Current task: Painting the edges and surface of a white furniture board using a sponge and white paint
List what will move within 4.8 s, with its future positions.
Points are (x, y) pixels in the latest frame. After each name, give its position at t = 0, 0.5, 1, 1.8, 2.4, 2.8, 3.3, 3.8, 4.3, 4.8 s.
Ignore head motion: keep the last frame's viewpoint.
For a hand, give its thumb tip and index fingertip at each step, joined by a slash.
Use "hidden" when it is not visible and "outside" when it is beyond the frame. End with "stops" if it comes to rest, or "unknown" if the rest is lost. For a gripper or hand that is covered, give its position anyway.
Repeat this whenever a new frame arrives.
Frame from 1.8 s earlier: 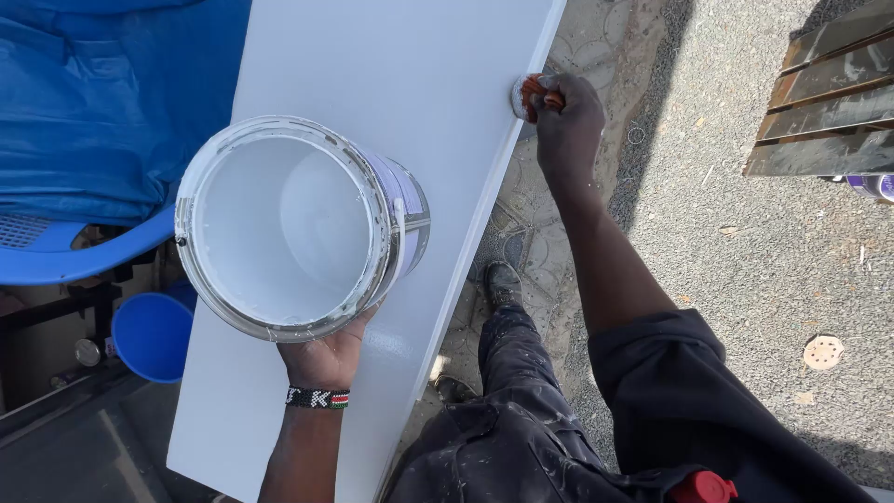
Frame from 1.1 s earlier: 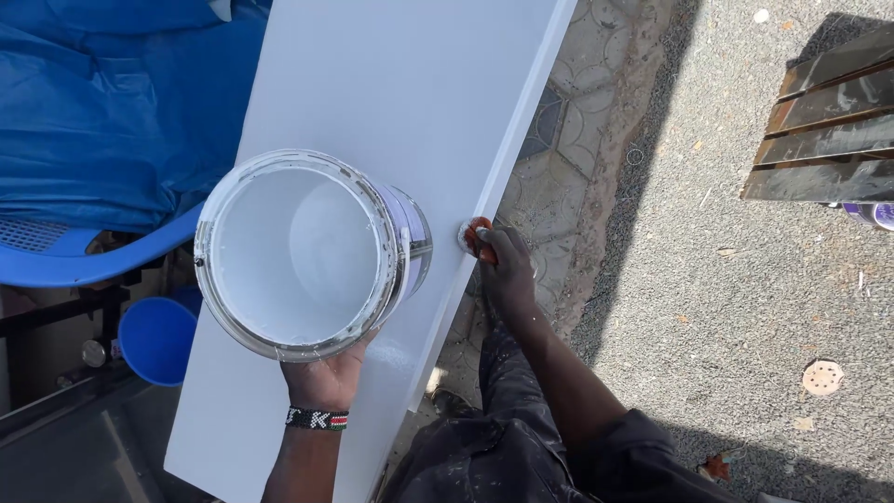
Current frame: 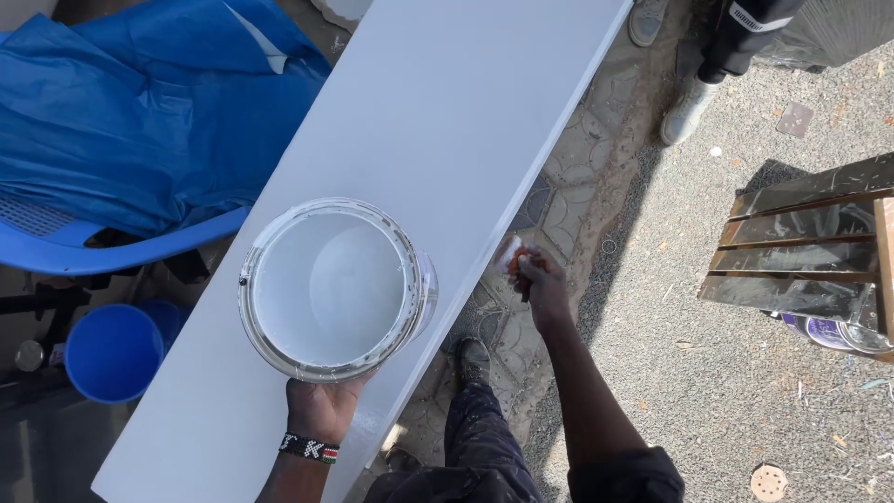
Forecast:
open paint can with white paint: (335, 289) (323, 335) (318, 462) outside outside outside outside outside outside (203, 444)
orange paint-covered sponge pad: (513, 258) (460, 369) outside outside outside outside outside outside outside (353, 358)
left hand: (327, 364)/(326, 315) (297, 421)/(312, 362) outside/(284, 497) outside outside outside outside outside outside outside
right hand: (511, 265)/(512, 261) (472, 357)/(464, 356) outside outside outside outside outside outside outside (361, 354)/(360, 357)

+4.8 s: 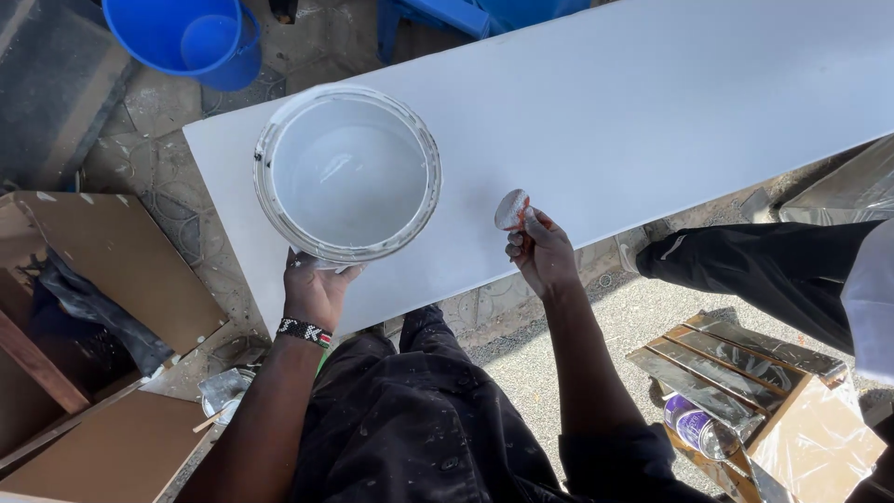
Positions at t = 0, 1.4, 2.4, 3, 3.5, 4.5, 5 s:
open paint can with white paint: (348, 175) (340, 89) (312, 80) (333, 91) (342, 126) (421, 258) (450, 301)
orange paint-covered sponge pad: (514, 211) (584, 164) (515, 173) (564, 126) (451, 241) (477, 390) (501, 471)
left hand: (323, 243)/(307, 222) (326, 173)/(324, 148) (305, 162)/(303, 137) (321, 167)/(324, 143) (315, 185)/(320, 163) (354, 311)/(377, 274) (379, 343)/(396, 300)
right hand: (526, 213)/(519, 214) (588, 161)/(587, 158) (517, 175)/(515, 168) (567, 123)/(569, 122) (451, 238)/(451, 238) (492, 386)/(497, 395) (517, 475)/(508, 482)

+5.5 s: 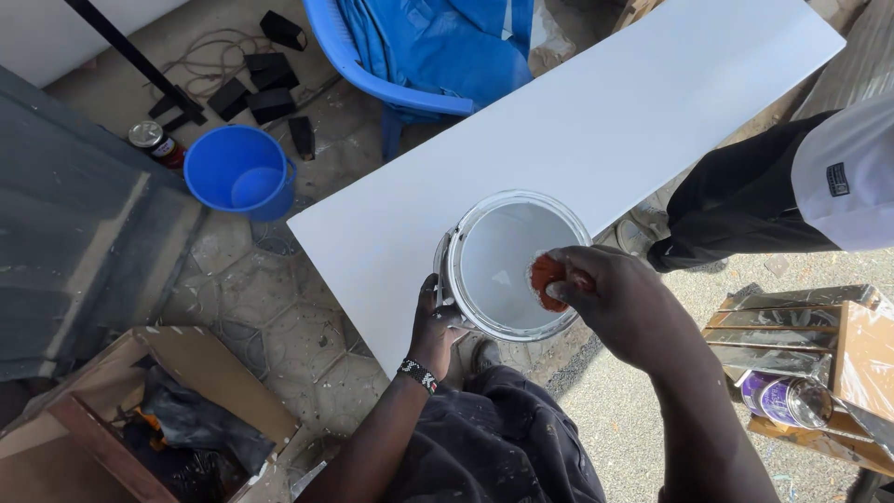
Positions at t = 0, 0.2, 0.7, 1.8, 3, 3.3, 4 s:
open paint can with white paint: (514, 265) (512, 269) (517, 278) (504, 283) (428, 212) (396, 187) (364, 152)
orange paint-covered sponge pad: (549, 281) (499, 276) (494, 284) (527, 302) (567, 175) (521, 168) (481, 206)
left hand: (466, 316)/(443, 272) (459, 311)/(439, 268) (457, 320)/(436, 270) (462, 318)/(436, 275) (416, 269)/(395, 251) (396, 236)/(375, 223) (379, 200)/(368, 189)
right hand: (552, 287)/(541, 262) (503, 276)/(495, 264) (500, 284)/(495, 269) (536, 287)/(526, 294) (581, 171)/(567, 176) (529, 163)/(525, 168) (480, 213)/(477, 204)

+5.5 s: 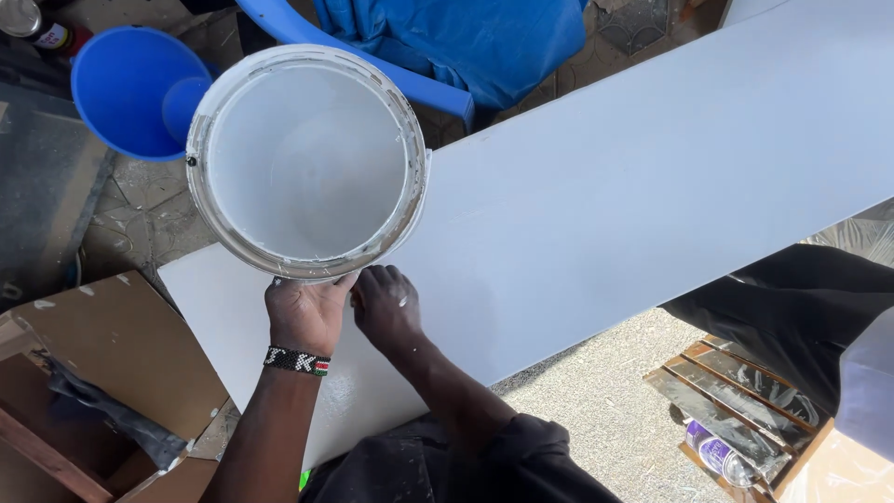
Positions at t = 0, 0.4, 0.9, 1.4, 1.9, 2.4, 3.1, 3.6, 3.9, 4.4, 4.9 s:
open paint can with white paint: (307, 163) (312, 164) (286, 142) (284, 177) (373, 282) (427, 392) (419, 415) (424, 435) (418, 427) (352, 268) (286, 187)
orange paint-covered sponge pad: (355, 298) (500, 207) (531, 173) (585, 128) (477, 402) (386, 421) outside outside outside (530, 264) (456, 190)
left hand: (310, 247)/(305, 215) (314, 238)/(312, 216) (296, 223)/(291, 194) (290, 259)/(283, 231) (331, 366)/(315, 327) (346, 444)/(331, 369) (349, 454)/(324, 376) (357, 473)/(335, 389) (352, 476)/(351, 424) (326, 343)/(316, 310) (292, 261)/(274, 234)
right hand: (356, 298)/(360, 291) (498, 207)/(502, 209) (532, 172)/(531, 175) (591, 122)/(599, 116) (486, 411)/(478, 365) (394, 432)/(391, 401) outside/(387, 492) outside (442, 484)/(422, 477) (550, 273)/(539, 268) (450, 189)/(455, 181)

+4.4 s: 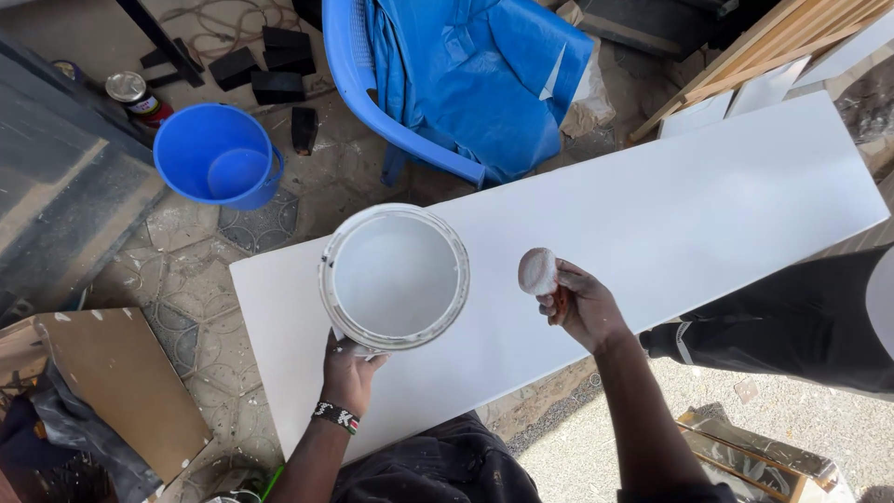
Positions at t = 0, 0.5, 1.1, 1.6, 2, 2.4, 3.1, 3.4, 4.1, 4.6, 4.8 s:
open paint can with white paint: (394, 277) (351, 210) (370, 151) (379, 135) (369, 130) (366, 124) (372, 103) (363, 124) (284, 236) (318, 399) (322, 435)
orange paint-covered sponge pad: (539, 272) (473, 234) (551, 207) (565, 205) (485, 227) (391, 250) (543, 187) (524, 194) (418, 326) (278, 480) (305, 447)
left hand: (366, 337)/(356, 313) (348, 265)/(333, 245) (369, 223)/(363, 218) (374, 202)/(372, 198) (365, 202)/(363, 189) (370, 192)/(366, 178) (377, 171)/(371, 155) (366, 187)/(365, 174) (266, 321)/(259, 290) (262, 470)/(248, 408) (258, 497)/(243, 425)
right hand: (555, 278)/(546, 276) (468, 232)/(471, 228) (553, 201)/(555, 200) (564, 203)/(563, 204) (484, 228)/(484, 222) (390, 258)/(392, 246) (546, 186)/(545, 182) (523, 191)/(525, 187) (427, 326)/(422, 312) (274, 496)/(278, 454) (308, 455)/(308, 429)

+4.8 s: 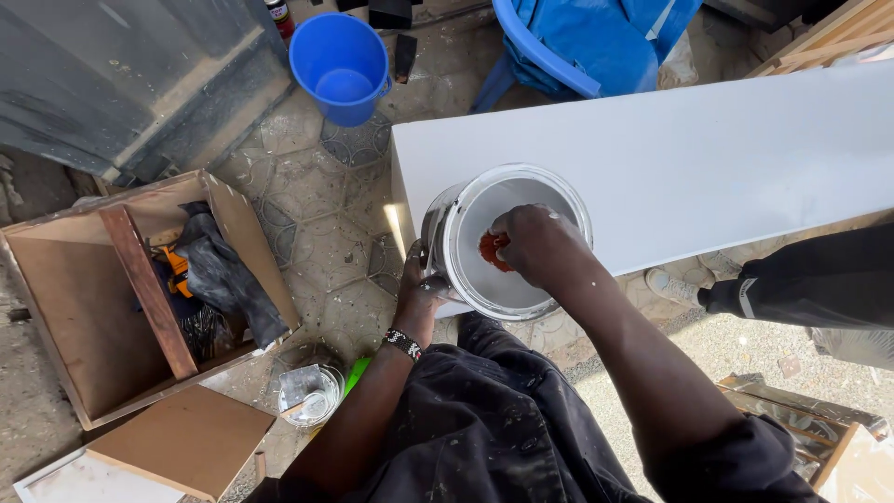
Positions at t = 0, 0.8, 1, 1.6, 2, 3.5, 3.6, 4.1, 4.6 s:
open paint can with white paint: (507, 242) (519, 254) (527, 248) (493, 204) (397, 136) (356, 32) (359, 30) (373, 44) (368, 44)
orange paint-covered sponge pad: (494, 247) (534, 275) (534, 281) (601, 193) (513, 151) (547, 135) (423, 155) (431, 167) (448, 173)
left hand: (454, 281)/(434, 232) (460, 283)/(441, 238) (478, 274)/(453, 228) (452, 241)/(424, 216) (369, 179)/(347, 155) (332, 83)/(324, 68) (333, 77)/(325, 64) (342, 94)/(337, 82) (341, 95)/(338, 83)
right hand: (501, 249)/(495, 237) (544, 269)/(525, 256) (552, 267)/(535, 263) (594, 180)/(580, 184) (523, 148)/(519, 149) (548, 129)/(548, 130) (425, 154)/(417, 152) (434, 163)/(425, 162) (451, 173)/(445, 175)

